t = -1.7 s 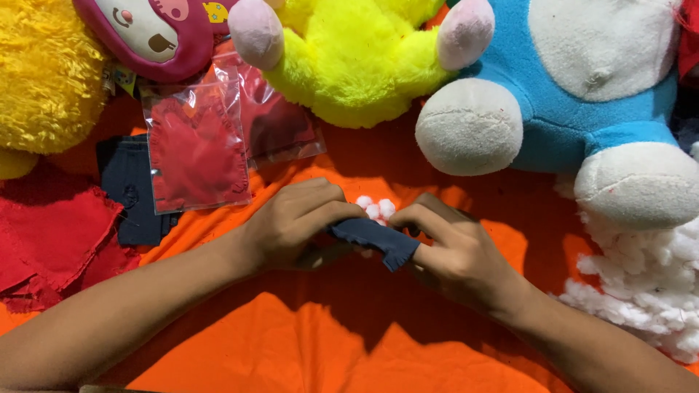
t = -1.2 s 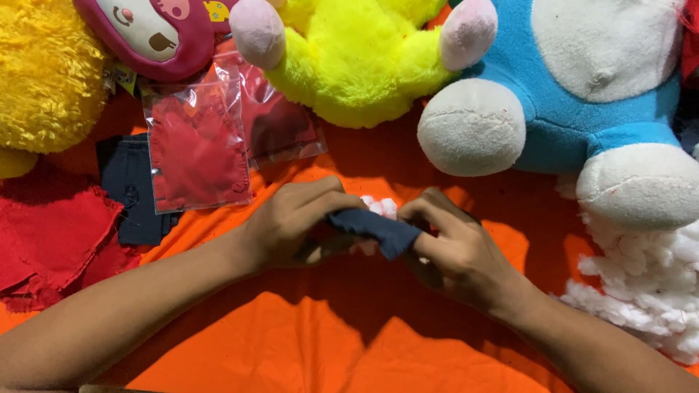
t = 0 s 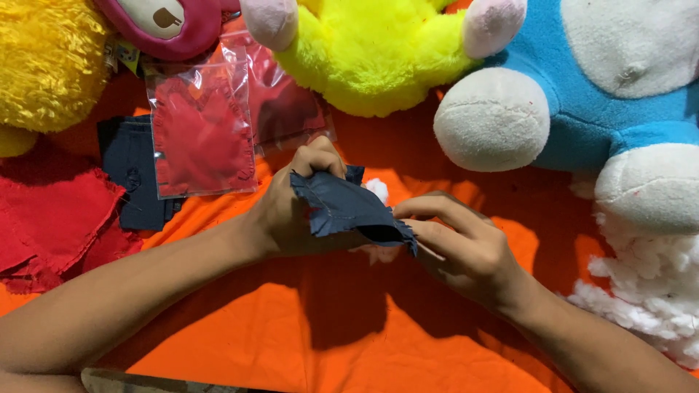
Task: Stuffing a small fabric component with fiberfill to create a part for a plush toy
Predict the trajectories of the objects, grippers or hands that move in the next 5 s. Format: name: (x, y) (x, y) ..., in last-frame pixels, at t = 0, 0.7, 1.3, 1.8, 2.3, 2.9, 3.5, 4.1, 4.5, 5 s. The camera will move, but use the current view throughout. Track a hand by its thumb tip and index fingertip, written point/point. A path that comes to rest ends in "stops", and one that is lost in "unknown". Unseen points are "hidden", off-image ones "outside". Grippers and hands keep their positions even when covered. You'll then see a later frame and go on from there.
navy fabric pouch: (349, 210) (378, 221) (379, 216) (377, 236) (381, 239) (386, 232) (382, 236) (387, 234) (352, 147) (360, 170)
small white fiberfill clump: (376, 191) (376, 191) (376, 191) (376, 191) (376, 191) (376, 191) (376, 191) (376, 191) (376, 191) (386, 217)
left hand: (369, 238)/(338, 178) (378, 238)/(357, 194) (373, 228)/(357, 194) (367, 237)/(365, 205) (379, 251)/(386, 211) (370, 236)/(370, 212) (373, 243)/(371, 217) (377, 243)/(379, 212) (336, 165)/(336, 140) (359, 208)/(356, 184)
right hand: (409, 233)/(399, 228) (417, 246)/(427, 246) (404, 247)/(419, 226) (399, 259)/(405, 226) (395, 258)/(409, 234) (411, 263)/(430, 237) (393, 258)/(426, 254) (415, 217)/(413, 242) (389, 251)/(428, 192) (402, 238)/(403, 226)

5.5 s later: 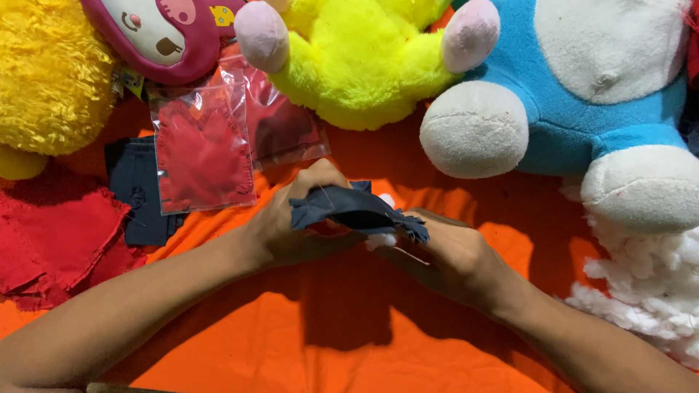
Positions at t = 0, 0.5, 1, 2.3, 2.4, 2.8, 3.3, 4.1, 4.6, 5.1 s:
navy fabric pouch: (354, 212) (370, 229) (357, 215) (344, 237) (347, 241) (358, 214) (369, 218) (372, 224) (368, 231) (365, 238)
small white fiberfill clump: (381, 238) (427, 238) (408, 269) hidden hidden (406, 261) (447, 266) (402, 263) stops
left hand: (371, 220)/(340, 191) (359, 237)/(360, 196) (362, 264)/(341, 183) (339, 214)/(349, 201) (349, 219)/(352, 203) (343, 221)/(344, 188) (359, 225)/(353, 186) (360, 226)/(357, 192) (361, 234)/(360, 204) (364, 244)/(373, 205)
right hand: (381, 239)/(382, 238) (434, 262)/(440, 248) (398, 266)/(414, 265) (381, 251)/(373, 259) (381, 249)/(374, 258) (428, 296)/(433, 268) (451, 283)/(453, 261) (415, 255)/(405, 232) (395, 264)/(396, 231) (388, 255)/(375, 222)

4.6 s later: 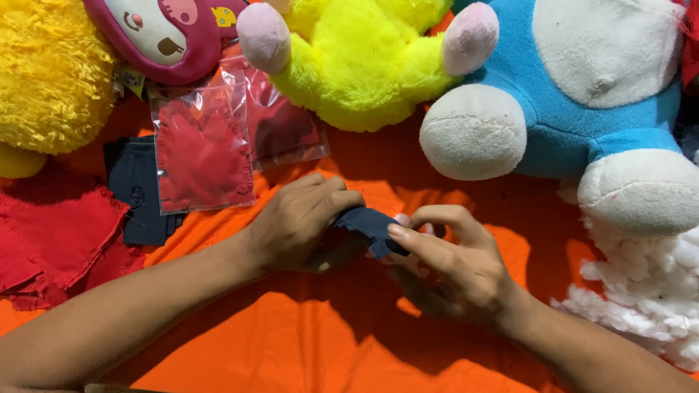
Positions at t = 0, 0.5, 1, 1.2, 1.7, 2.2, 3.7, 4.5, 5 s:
navy fabric pouch: (369, 230) (366, 237) (361, 231) (361, 225) (353, 182) (366, 222) (387, 271) (355, 180) (351, 186)
small white fiberfill clump: (408, 262) (408, 262) (408, 262) (408, 262) (388, 249) (417, 235) hidden (402, 230) (394, 234)
left hand: (362, 234)/(361, 204) (365, 244)/(374, 205) (357, 232)/(367, 204) (349, 227)/(362, 198) (335, 189)/(331, 172) (337, 222)/(343, 200) (359, 238)/(386, 239) (322, 179)/(340, 180) (366, 255)/(351, 182)
right hand: (395, 264)/(398, 231) (389, 255)/(376, 222) (383, 244)/(364, 212) (395, 253)/(384, 230) (388, 234)/(385, 223) (429, 255)/(436, 241) (383, 246)/(380, 255) (395, 231)/(392, 218) (398, 234)/(399, 220)

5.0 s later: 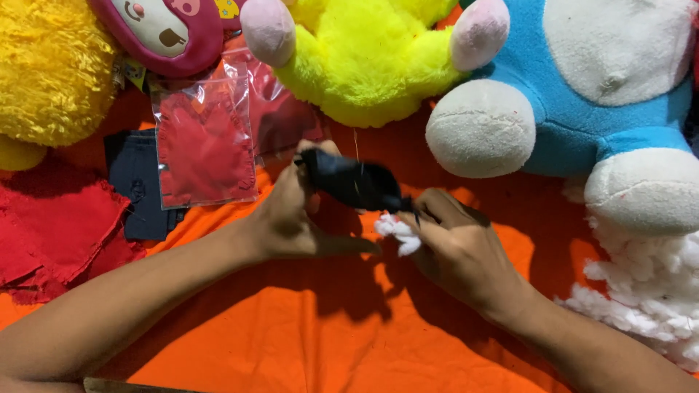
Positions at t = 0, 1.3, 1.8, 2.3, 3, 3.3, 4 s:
navy fabric pouch: (355, 183) (370, 209) (377, 225) (390, 248) (399, 241) (402, 253) (395, 241)
small white fiberfill clump: (399, 233) (449, 254) hidden hidden hidden hidden hidden
left hand: (370, 253)/(355, 179) (370, 238)/(347, 185) (371, 245)/(355, 198) (373, 238)/(393, 217) (363, 235)/(388, 209) (370, 226)/(391, 216) (369, 223)/(388, 206)
right hand: (402, 232)/(403, 218) (451, 265)/(476, 256) (416, 241)/(417, 234) (393, 240)/(403, 218) (406, 229)/(397, 216) (401, 231)/(395, 225) (402, 224)/(395, 215)

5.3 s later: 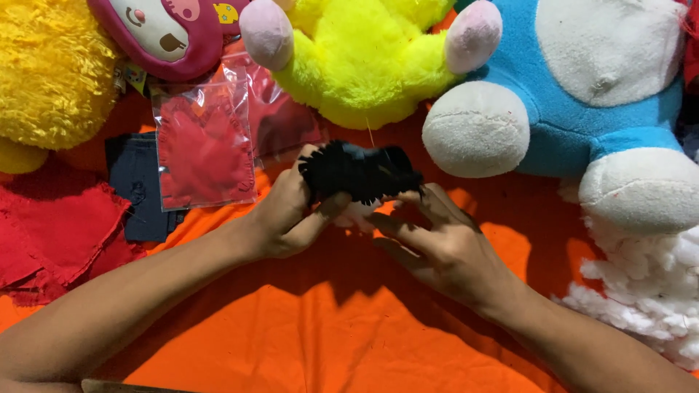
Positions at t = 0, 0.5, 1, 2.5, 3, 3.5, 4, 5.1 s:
navy fabric pouch: (358, 175) (366, 186) (370, 206) (361, 201) (380, 189) (413, 156) (404, 208) (390, 191)
small white fiberfill clump: (358, 215) (358, 215) (429, 205) hidden hidden hidden hidden (353, 227)
left hand: (343, 193)/(344, 180) (355, 203)/(348, 180) (345, 217)/(358, 189) (342, 214)/(363, 177) (360, 208)/(372, 170) (406, 156)/(397, 153) (412, 186)/(407, 196) (387, 172)/(379, 183)
right hand: (383, 239)/(370, 211) (400, 225)/(401, 223) (432, 212)/(439, 204) (386, 219)/(388, 202) (409, 204)/(394, 207) (410, 186)/(418, 150) (409, 230)/(408, 197) (384, 263)/(422, 197)

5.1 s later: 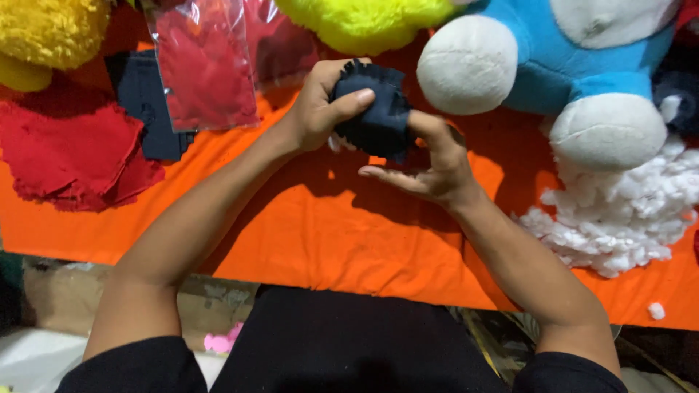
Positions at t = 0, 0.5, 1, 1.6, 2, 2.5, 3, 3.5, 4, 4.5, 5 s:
navy fabric pouch: (374, 110) (369, 152) (368, 109) (351, 89) (381, 114) (383, 109) (382, 110) (383, 105) (387, 108) stops
small white fiberfill clump: (340, 143) (350, 147) (360, 152) (403, 125) (439, 151) (433, 134) (420, 127) hidden hidden hidden hidden
left hand: (371, 92)/(365, 102) (373, 80)/(376, 94) (342, 65)/(380, 95) (389, 140)/(363, 80) (402, 152)/(371, 78) (391, 133)/(376, 63) (394, 137)/(381, 70) (396, 139)/(384, 72) (388, 112)/(402, 80) (386, 101)/(403, 90) (382, 105)/(392, 94)
right hand: (366, 176)/(402, 118) (370, 149)/(388, 150) (378, 146)/(380, 141) (401, 119)/(395, 112) (426, 175)/(445, 124) (442, 135)/(441, 132) (416, 134)/(420, 132) (405, 151)/(409, 125) (412, 135)/(414, 98) (412, 140)/(427, 96) (396, 138)/(440, 99)

